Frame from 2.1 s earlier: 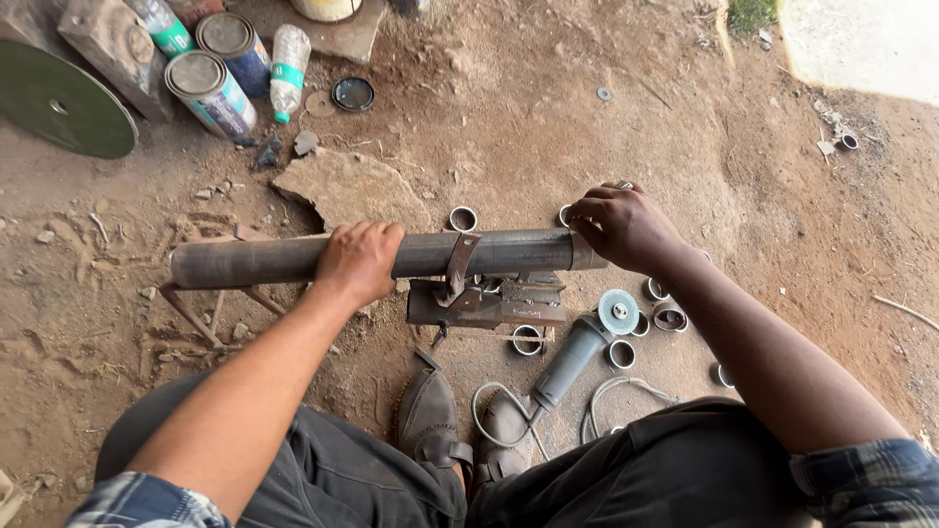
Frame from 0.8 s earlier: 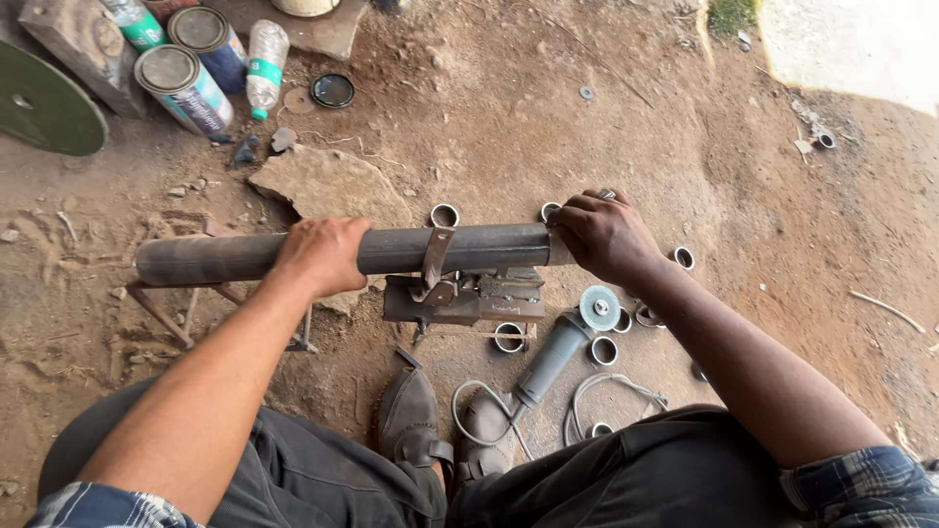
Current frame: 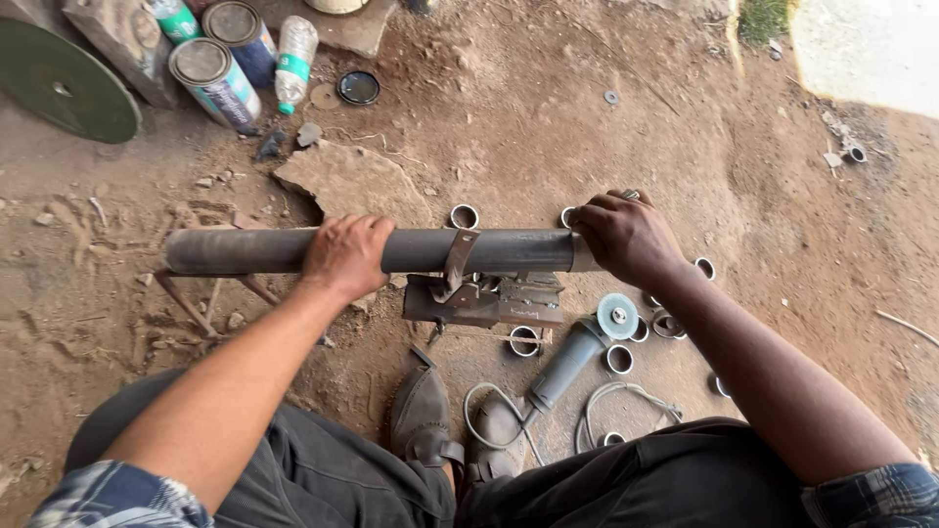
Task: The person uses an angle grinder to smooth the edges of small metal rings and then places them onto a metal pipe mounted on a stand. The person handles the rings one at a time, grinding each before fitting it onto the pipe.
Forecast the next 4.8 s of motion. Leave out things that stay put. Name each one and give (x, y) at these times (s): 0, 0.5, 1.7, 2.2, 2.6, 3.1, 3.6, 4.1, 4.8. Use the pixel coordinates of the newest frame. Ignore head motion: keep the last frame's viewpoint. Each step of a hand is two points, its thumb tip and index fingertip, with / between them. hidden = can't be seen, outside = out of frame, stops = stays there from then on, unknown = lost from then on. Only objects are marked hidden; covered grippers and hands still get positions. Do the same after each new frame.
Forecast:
left hand: (373, 265)/(384, 233) (377, 271)/(384, 229) (377, 276)/(385, 233) (382, 282)/(388, 238) (380, 270)/(387, 235) (369, 266)/(380, 222) (369, 273)/(377, 231) (382, 284)/(383, 232) (368, 279)/(374, 242)
right hand: (576, 230)/(570, 220) (580, 234)/(578, 228) (577, 233)/(571, 226) (577, 238)/(572, 225) (584, 239)/(577, 226) (581, 237)/(578, 230) (577, 240)/(578, 234) stops

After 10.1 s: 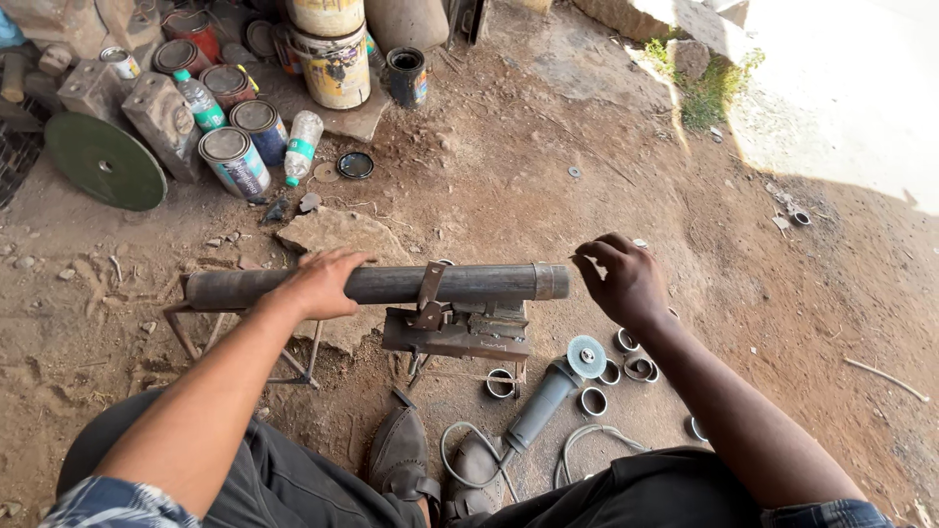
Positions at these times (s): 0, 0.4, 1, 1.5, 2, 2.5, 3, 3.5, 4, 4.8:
long steel pipe: (379, 285) (365, 281) (365, 281) (369, 280) (386, 275) stops
rusty metal sleeve ring: (550, 282) (550, 282) (550, 282) (530, 270) (535, 271) (529, 269) (543, 271) (537, 270) (530, 272) (527, 273)
small white chalk stick: (572, 257) (513, 253) (431, 247) (374, 244) (390, 241) stops
left hand: (356, 305)/(371, 250) (453, 323)/(458, 290) (458, 290)/(448, 291) (373, 249)/(368, 246) (385, 246)/(382, 248) (385, 243)/(381, 252) (390, 240)/(387, 247) (390, 242)/(385, 250) (388, 244)/(383, 255) (386, 246)/(383, 247)
right hand: (575, 260)/(576, 256) (495, 337)/(493, 332) (488, 319)/(487, 284) (531, 300)/(522, 248) (536, 285)/(534, 265) (542, 296)/(539, 280) (538, 291)/(538, 260) (539, 295)/(534, 271) (532, 283)/(535, 260) (524, 303)/(521, 263)

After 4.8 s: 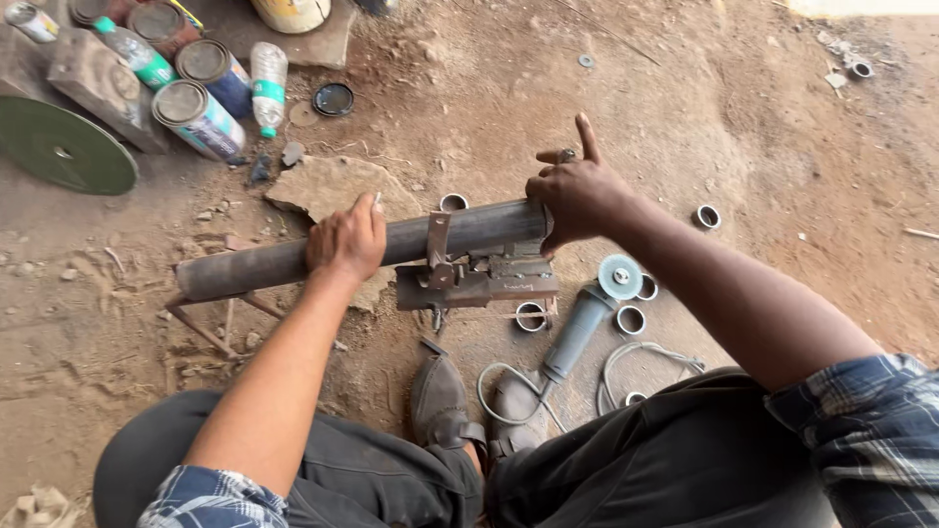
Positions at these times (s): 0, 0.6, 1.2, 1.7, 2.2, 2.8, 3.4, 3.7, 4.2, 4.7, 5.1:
long steel pipe: (387, 242) (388, 244) (387, 246) (385, 242) (387, 242) (386, 240) (391, 238) (392, 237) (399, 236) stops
rusty metal sleeve ring: (549, 219) (546, 217) (557, 214) (557, 214) (552, 214) (556, 213) (558, 215) (562, 212) (574, 206) (560, 211) (553, 211)
left hand: (376, 206)/(373, 205) (375, 209)/(372, 204) (375, 203)/(369, 214) (367, 202)/(364, 204) (395, 235)/(367, 192) (368, 270)/(373, 198) (377, 251)/(378, 202) (372, 252)/(377, 212) (384, 262)/(376, 212) stops
right hand: (547, 254)/(540, 204) (551, 235)/(548, 216) (596, 155)/(604, 122) (560, 238)/(562, 170) (546, 226)/(548, 190) (557, 221)/(548, 198) (555, 254)/(535, 184) (583, 247)/(572, 140) (563, 247)/(546, 173) (556, 241)/(547, 192) (560, 223)/(563, 195)

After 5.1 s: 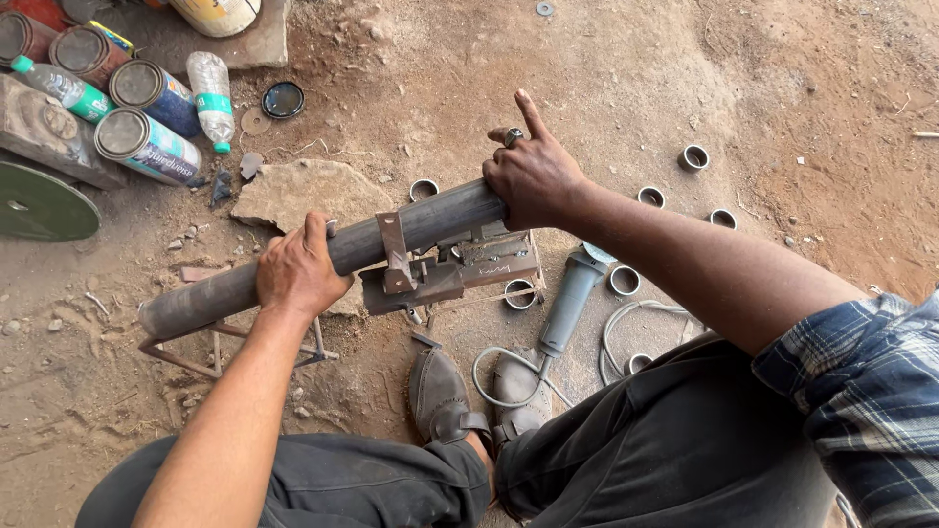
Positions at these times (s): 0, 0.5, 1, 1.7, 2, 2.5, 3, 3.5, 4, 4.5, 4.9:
left hand: (345, 275)/(323, 229) (351, 280)/(327, 230) (348, 279)/(327, 232) (340, 285)/(308, 218) (344, 281)/(317, 222) (344, 281)/(328, 217) (346, 280)/(318, 196) (344, 281)/(318, 208) (336, 283)/(310, 220) (345, 277)/(319, 224) (348, 274)/(319, 221)
right hand: (513, 209)/(512, 179) (498, 239)/(487, 170) (552, 149)/(548, 124) (552, 156)/(541, 140) (549, 155)/(536, 146) (547, 156)/(534, 152) (542, 160)/(527, 156) (533, 171)/(524, 145) (495, 239)/(467, 166) (498, 226)/(483, 190) (501, 224)/(486, 190)

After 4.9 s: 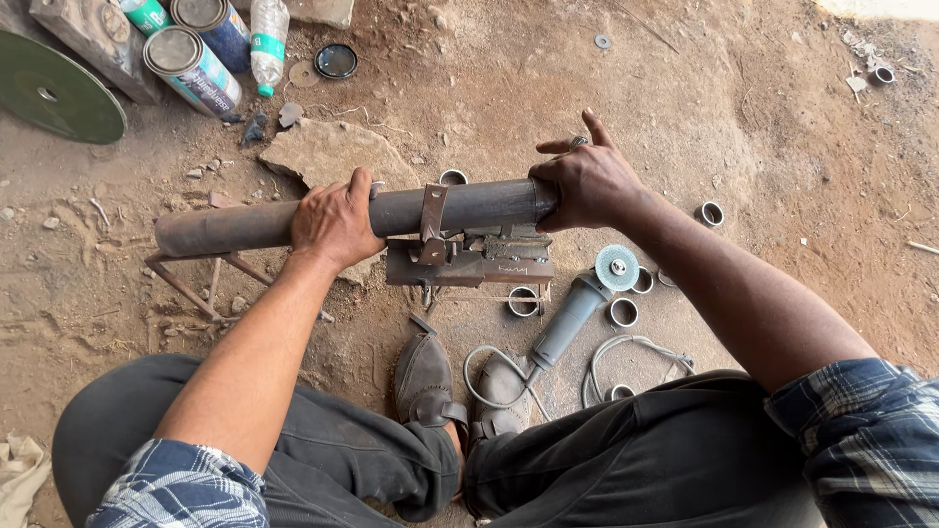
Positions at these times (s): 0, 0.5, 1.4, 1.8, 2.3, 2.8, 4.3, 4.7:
long steel pipe: (376, 214) (377, 216) (377, 215) (380, 214) (388, 220) (395, 216) (329, 237) (329, 237)
small white chalk stick: (377, 183) (379, 188) (378, 188) (375, 179) (372, 176) (368, 173) (481, 208) (485, 201)
left hand: (377, 242)/(363, 183) (378, 240)/(365, 187) (376, 238)/(363, 183) (376, 247)/(364, 183) (383, 259)/(379, 166) (385, 244)/(368, 165) (479, 221)/(476, 205) (481, 215)/(465, 198)
right hand: (543, 226)/(535, 190) (543, 233)/(533, 188) (561, 242)/(543, 145) (567, 240)/(551, 143) (569, 249)/(555, 157) (610, 167)/(585, 129) (490, 212)/(489, 198) (498, 208)/(496, 196)

